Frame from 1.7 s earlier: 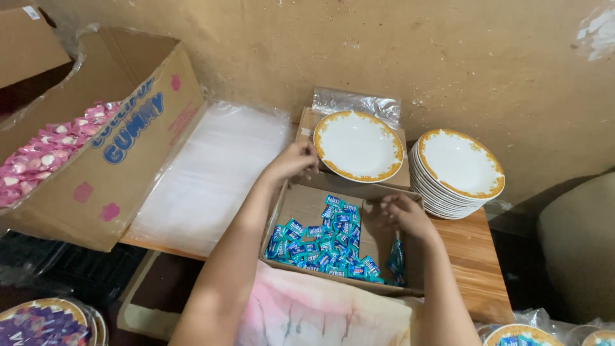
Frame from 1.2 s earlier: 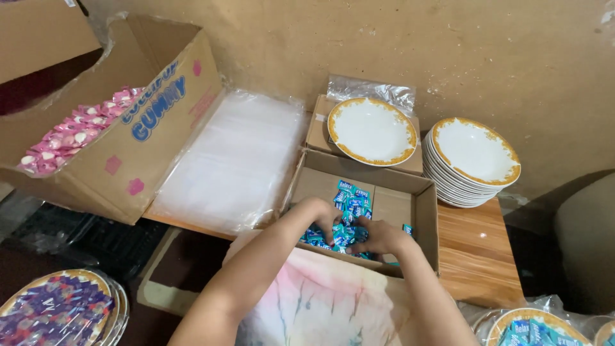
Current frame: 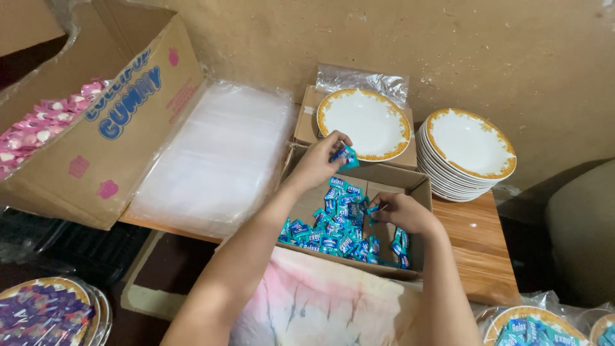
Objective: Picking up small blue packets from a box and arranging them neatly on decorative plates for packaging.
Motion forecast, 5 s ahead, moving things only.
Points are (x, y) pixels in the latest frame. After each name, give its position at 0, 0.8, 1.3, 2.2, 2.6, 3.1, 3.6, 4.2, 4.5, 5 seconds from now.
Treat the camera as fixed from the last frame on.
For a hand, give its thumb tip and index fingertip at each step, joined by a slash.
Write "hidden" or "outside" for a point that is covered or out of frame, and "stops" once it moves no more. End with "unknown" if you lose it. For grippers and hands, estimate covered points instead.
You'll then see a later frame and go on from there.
small blue candy packet: (348, 161) (358, 134) stops
small blue candy packet: (339, 154) (341, 126) stops
small blue candy packet: (371, 210) (361, 210) (362, 181) (345, 132) stops
small blue candy packet: hidden hidden (372, 193) (373, 136) stops
pair of blue candy packets: hidden hidden hidden hidden hidden hidden (334, 184) (331, 128) (348, 138) (354, 143)
small blue candy packet: hidden hidden hidden hidden hidden hidden (362, 206) (367, 189) (367, 189) (372, 185)
left hand: (347, 164)/(353, 145) (335, 127)/(340, 122) (355, 175)/(354, 173) (343, 141)/(349, 139) (319, 208)/(319, 198) (324, 227)/(325, 213) (333, 190)/(333, 187) (333, 132)/(335, 124) (342, 133)/(347, 120) (327, 123)/(329, 117)
right hand: (371, 216)/(371, 211) (362, 214)/(362, 210) (371, 194)/(369, 188) (394, 162)/(396, 150) (363, 234)/(365, 222) (350, 233)/(348, 218) (361, 216)/(357, 212) (370, 197)/(367, 189) (367, 196)/(365, 189) (371, 191)/(369, 183)

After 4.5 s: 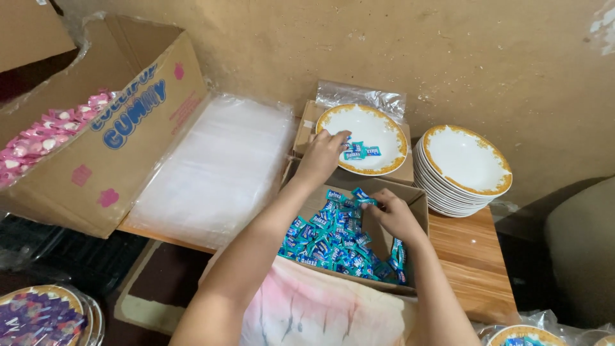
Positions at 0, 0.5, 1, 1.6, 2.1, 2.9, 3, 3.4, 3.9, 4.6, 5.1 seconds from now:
small blue candy packet: (360, 194) (367, 187) (368, 187) (357, 165) (356, 156) stops
small blue candy packet: (368, 202) (373, 198) (373, 198) (375, 193) (385, 152) stops
pair of blue candy packets: hidden hidden hidden hidden hidden hidden hidden (356, 218) (364, 212) (377, 202) (375, 202)
pair of blue candy packets: hidden hidden hidden hidden hidden hidden hidden hidden hidden (323, 191) (338, 143)
left hand: (344, 147)/(349, 135) (329, 137)/(332, 131) (333, 147)/(331, 149) (353, 168)/(352, 167) (337, 155)/(340, 147) (324, 244)/(328, 228) (326, 239)/(329, 229) (320, 208)/(322, 211) (311, 238)/(312, 226) (326, 203)/(330, 193) (345, 152)/(343, 134)
right hand: (368, 208)/(366, 202) (372, 204)/(370, 196) (373, 204)/(371, 196) (372, 197)/(375, 178) (384, 181)/(390, 169) (345, 260)/(342, 237) (343, 259)/(344, 238) (360, 225)/(358, 218) (365, 218)/(361, 214) (381, 208)/(383, 195) (379, 207)/(376, 195)

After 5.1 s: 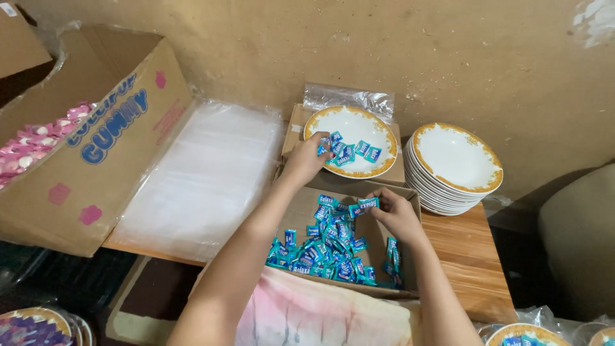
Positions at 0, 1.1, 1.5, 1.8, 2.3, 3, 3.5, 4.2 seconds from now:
pair of blue candy packets: (364, 206) (383, 144) (379, 146) (378, 147) (375, 144) (368, 130) stops
pair of blue candy packets: (325, 147) (337, 137) (339, 133) (340, 137) (340, 137) hidden hidden hidden
left hand: (332, 156)/(329, 137) (328, 145)/(335, 133) (341, 131)/(332, 136) (326, 133)/(325, 137) (326, 148)/(333, 134) (340, 154)/(343, 148) (352, 159)/(347, 151) (342, 157)/(344, 155)
right hand: (368, 211)/(366, 198) (388, 150)/(388, 143) (387, 161)/(380, 155) (381, 163)/(373, 155) (366, 165)/(364, 151) (361, 163)/(364, 154) (362, 158)/(361, 151) (355, 159)/(349, 158)

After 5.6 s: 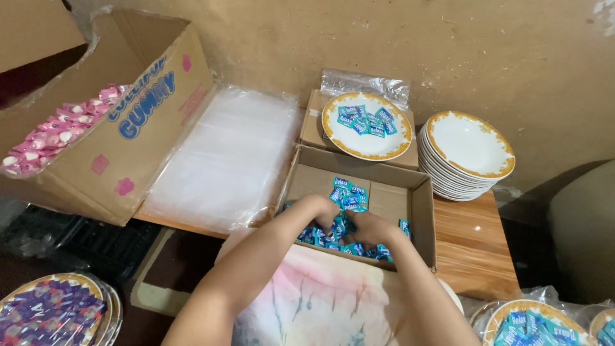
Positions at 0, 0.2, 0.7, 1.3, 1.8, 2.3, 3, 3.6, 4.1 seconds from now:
pair of blue candy packets: hidden hidden (334, 188) (340, 122) (345, 129) (354, 137) stops
small blue candy packet: hidden hidden (374, 201) (371, 204) (369, 201) (377, 188) (397, 150) (375, 136) (375, 136)
left hand: (328, 238)/(325, 226) (329, 223)/(332, 217) (332, 197)/(339, 190) (339, 125)/(343, 120) (340, 123)/(340, 117) (331, 136)/(329, 130) (327, 180)/(324, 173) (317, 202)/(316, 196) (320, 236)/(324, 222)
right hand: (343, 245)/(346, 219) (359, 228)/(359, 221) (375, 212)/(370, 205) (371, 214)/(371, 208) (370, 212)/(372, 207) (379, 200)/(375, 191) (388, 158)/(395, 152) (385, 205)/(381, 197) (353, 243)/(351, 222)

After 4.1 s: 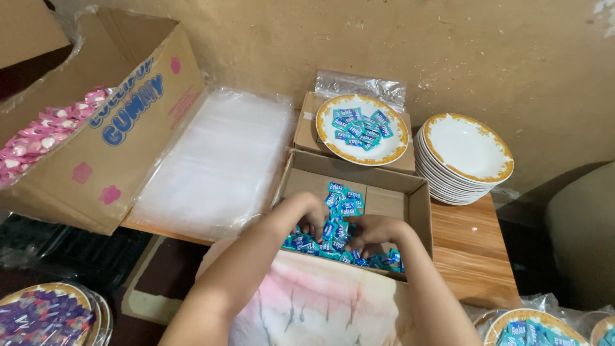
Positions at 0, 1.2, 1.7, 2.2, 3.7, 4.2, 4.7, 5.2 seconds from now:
pair of blue candy packets: hidden (323, 195) (332, 163) (344, 148) (341, 138) stops
small blue candy packet: hidden (368, 212) (373, 204) (374, 205) (378, 173) (373, 151) stops
small blue candy packet: hidden hidden (366, 216) (367, 217) (378, 186) (392, 163) (387, 143) (387, 143)
left hand: (314, 242)/(318, 227) (320, 201)/(321, 201) (328, 162)/(334, 158) (332, 152)/(342, 143) (321, 141)/(318, 130) (322, 154)/(322, 152) (315, 203)/(312, 197) (325, 236)/(325, 225)
right hand: (348, 251)/(346, 227) (376, 215)/(375, 219) (375, 215)/(378, 216) (375, 216)/(376, 215) (385, 183)/(382, 176) (398, 160)/(395, 150) (381, 205)/(376, 196) (344, 238)/(344, 222)

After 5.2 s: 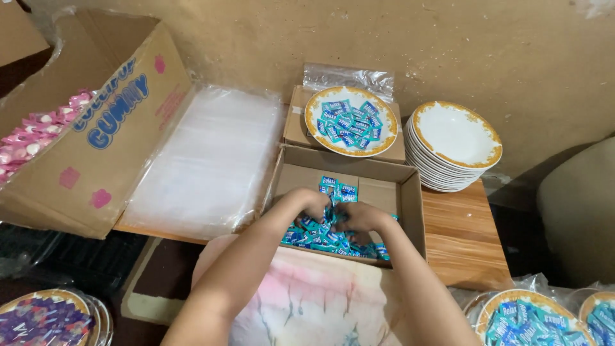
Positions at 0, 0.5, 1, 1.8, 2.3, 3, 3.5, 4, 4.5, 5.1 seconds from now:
pair of blue candy packets: hidden (317, 182) (320, 143) (319, 121) (325, 128) (323, 127) (323, 127) hidden hidden hidden
small blue candy packet: hidden hidden hidden hidden (359, 207) (353, 183) (350, 183) (326, 138) stops
small blue candy packet: hidden (360, 198) (358, 200) (359, 199) (365, 195) (369, 174) (365, 173) (365, 176) (373, 136) (373, 136)
left hand: (318, 231)/(318, 220) (316, 190)/(319, 186) (325, 144)/(325, 136) (319, 127)/(322, 109) (310, 137)/(331, 126) (344, 179)/(341, 175) (344, 173)/(342, 173) (326, 143)/(329, 134) (320, 145)/(321, 139) (312, 240)/(311, 218)
right hand: (337, 232)/(336, 216) (354, 207)/(351, 199) (350, 210)/(347, 198) (351, 209)/(347, 199) (355, 204)/(350, 192) (359, 178)/(362, 154) (355, 178)/(356, 165) (362, 176)/(361, 166) (387, 160)/(390, 148) (342, 242)/(342, 221)

